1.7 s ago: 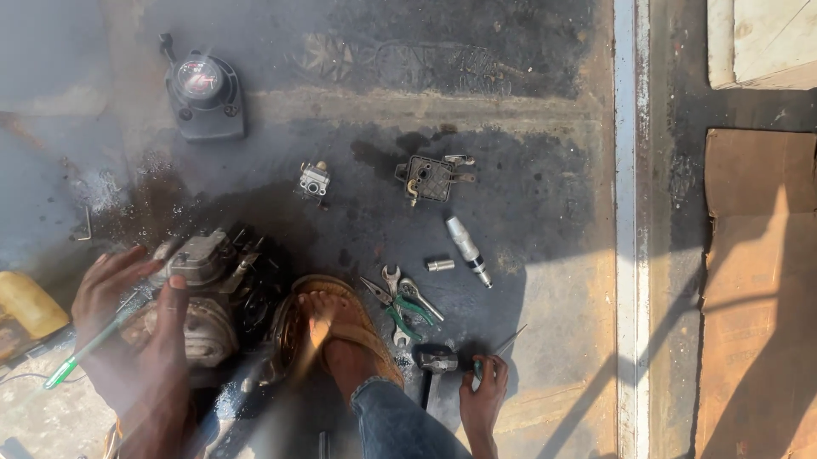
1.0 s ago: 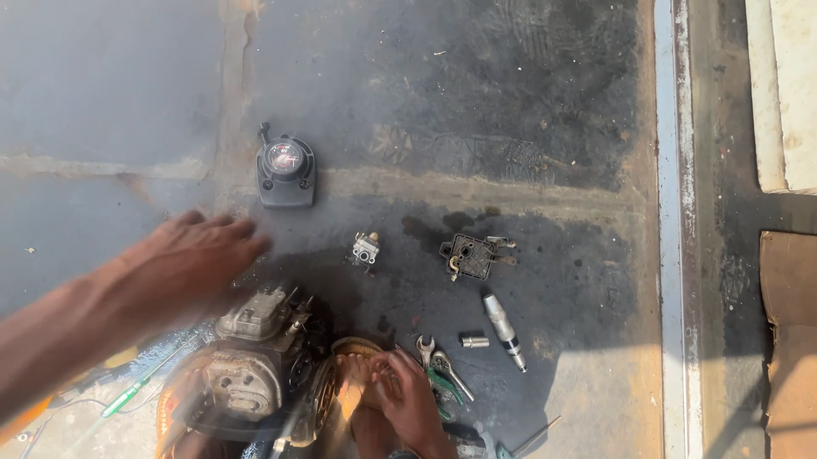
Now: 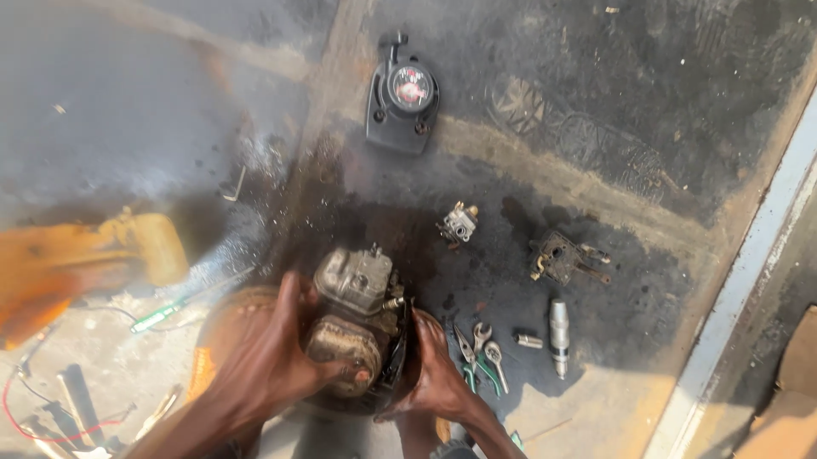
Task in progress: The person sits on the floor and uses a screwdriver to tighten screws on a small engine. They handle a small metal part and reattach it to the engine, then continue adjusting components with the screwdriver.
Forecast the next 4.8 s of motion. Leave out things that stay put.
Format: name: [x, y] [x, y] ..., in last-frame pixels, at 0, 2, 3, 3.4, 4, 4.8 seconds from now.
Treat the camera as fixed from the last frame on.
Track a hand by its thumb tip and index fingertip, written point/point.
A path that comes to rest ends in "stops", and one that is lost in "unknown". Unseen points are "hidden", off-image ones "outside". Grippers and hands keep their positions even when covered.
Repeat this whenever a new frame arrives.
small engine: [357, 329] [292, 190] [296, 201] stops
small metal screw: hidden hidden [330, 362] [322, 352] [329, 345] [326, 352]
left hand: [349, 364]/[316, 294] [290, 181]/[218, 120] [332, 359]/[324, 341] [318, 358]/[316, 337] [318, 361]/[321, 337] [315, 370]/[321, 348]
right hand: [385, 419]/[414, 307] [478, 383]/[484, 376] [334, 375]/[329, 357] [323, 370]/[324, 345] [330, 363]/[334, 336] [331, 366]/[332, 342]

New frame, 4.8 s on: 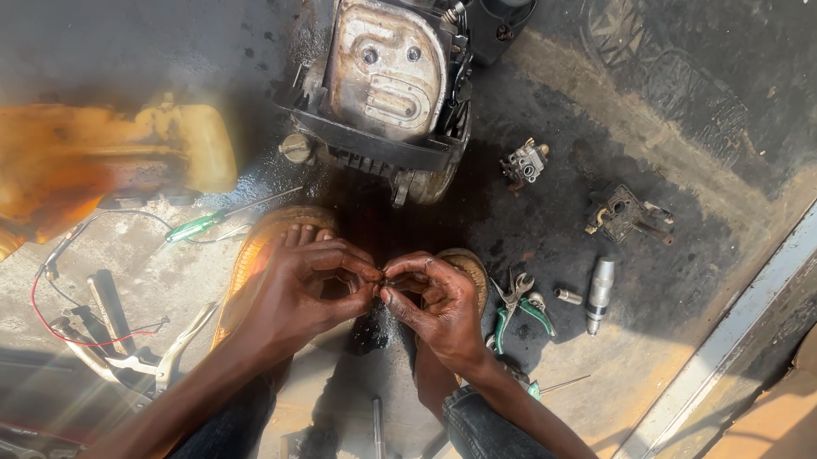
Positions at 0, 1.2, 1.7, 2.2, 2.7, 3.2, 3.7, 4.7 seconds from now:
small metal screw: [382, 282] [386, 293] [391, 290] [398, 288] stops
left hand: [370, 299]/[376, 277] [372, 304]/[377, 287] [371, 298]/[379, 277] [389, 276]/[387, 279] [392, 285]/[385, 287] [395, 282]/[388, 291] [394, 283]/[388, 286] [390, 265]/[386, 305]
right hand: [385, 297]/[387, 272] [389, 312]/[401, 290] [392, 306]/[408, 294] [395, 303]/[413, 283] [398, 305]/[418, 282] stops

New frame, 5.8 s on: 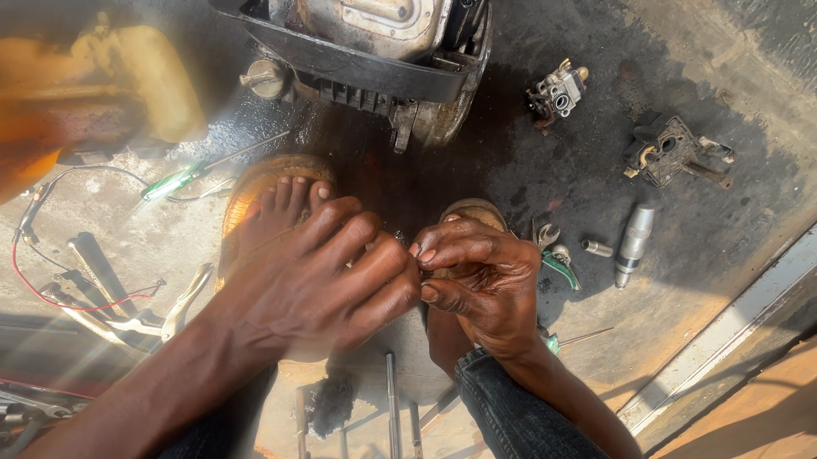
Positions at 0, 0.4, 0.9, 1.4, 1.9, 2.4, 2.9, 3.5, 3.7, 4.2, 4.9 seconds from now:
small metal screw: [421, 272] [414, 270] [414, 266] [415, 262] [410, 259] [406, 257] [401, 255] [357, 206] [351, 171] [334, 75] hidden
left hand: [390, 288]/[394, 275] [404, 266]/[398, 271] [382, 290]/[397, 256] [401, 249]/[398, 256] [373, 285]/[401, 251] [396, 278]/[391, 245] [379, 269]/[388, 249] [352, 224]/[349, 202] [319, 152]/[311, 134] [318, 104]/[320, 65] [316, 92]/[315, 58]
right hand: [425, 292]/[431, 261] [419, 285]/[428, 257] [427, 280]/[437, 251] [416, 278]/[433, 251] [424, 270]/[438, 241] [420, 271]/[432, 242] [412, 268]/[417, 246] [409, 236]/[410, 219] [428, 215]/[426, 203] [433, 206]/[432, 189] [422, 206]/[424, 184]

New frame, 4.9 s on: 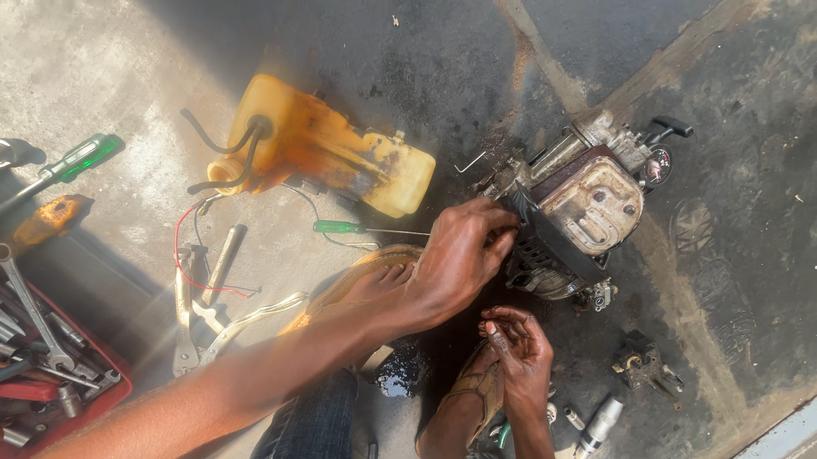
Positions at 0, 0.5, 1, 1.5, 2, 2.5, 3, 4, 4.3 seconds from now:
left hand: [508, 234]/[513, 216] [510, 235]/[517, 221] [497, 227]/[507, 220] [466, 228]/[484, 208] [489, 233]/[502, 217] [509, 236]/[515, 224] [499, 226]/[512, 214] [501, 232]/[510, 217] [502, 235]/[518, 216]
right hand: [488, 325]/[493, 311] [483, 324]/[490, 308] [534, 295]/[553, 282] [529, 246]/[541, 190] [531, 244]/[534, 196] [529, 244]/[532, 195] [527, 244]/[532, 196] [528, 243]/[529, 194] [526, 234]/[526, 186]

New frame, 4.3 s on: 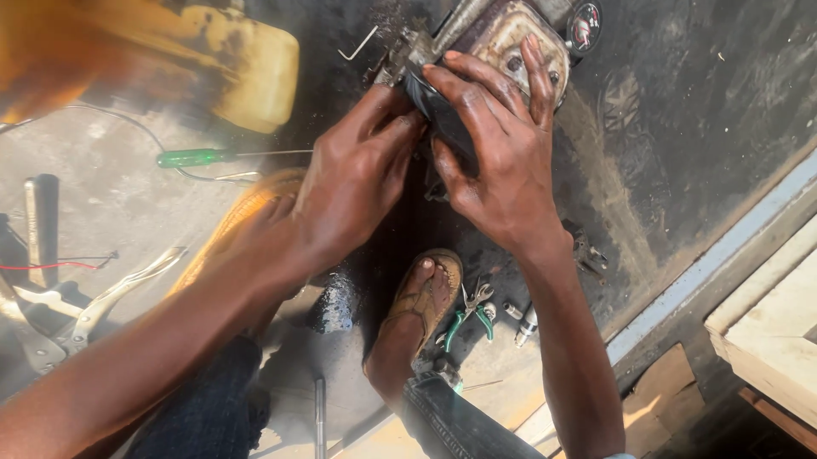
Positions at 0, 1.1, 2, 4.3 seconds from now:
teal-handled screwdriver: hidden [464, 391] hidden [434, 391]
left hand: [411, 142]/[427, 114] [394, 141]/[402, 119] [398, 120]/[399, 111] [217, 180]/[223, 135]
right hand: [440, 136]/[431, 70] [469, 381]/[475, 373] [433, 358]/[444, 350] [424, 386]/[448, 379]

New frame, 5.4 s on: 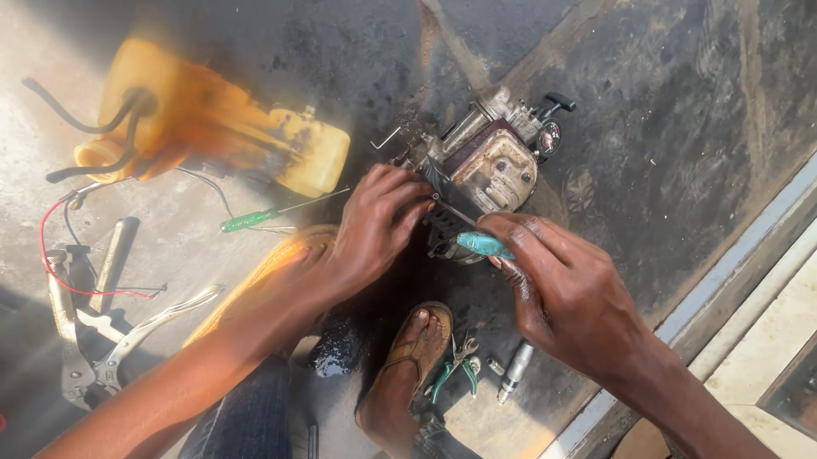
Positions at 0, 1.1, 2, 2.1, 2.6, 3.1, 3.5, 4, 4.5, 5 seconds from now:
teal-handled screwdriver: [476, 236] [393, 233] [408, 240] [394, 239] [398, 194] [407, 197] [364, 272] [399, 240] [423, 250] [419, 226]
left hand: [425, 209]/[430, 191] [428, 217]/[425, 198] [427, 217]/[421, 194] [426, 215]/[420, 193] [421, 209]/[417, 191] [422, 214]/[416, 198] [425, 222]/[416, 198] [417, 225]/[400, 192] [422, 217]/[420, 197] [422, 217]/[419, 195]
right hand: [525, 276]/[492, 221] [418, 261]/[379, 220] [409, 259]/[400, 225] [395, 245]/[385, 208] [409, 249]/[379, 196] [419, 249]/[397, 209] [407, 287]/[350, 219] [390, 281]/[384, 250] [426, 288]/[405, 248] [420, 219]/[380, 196]

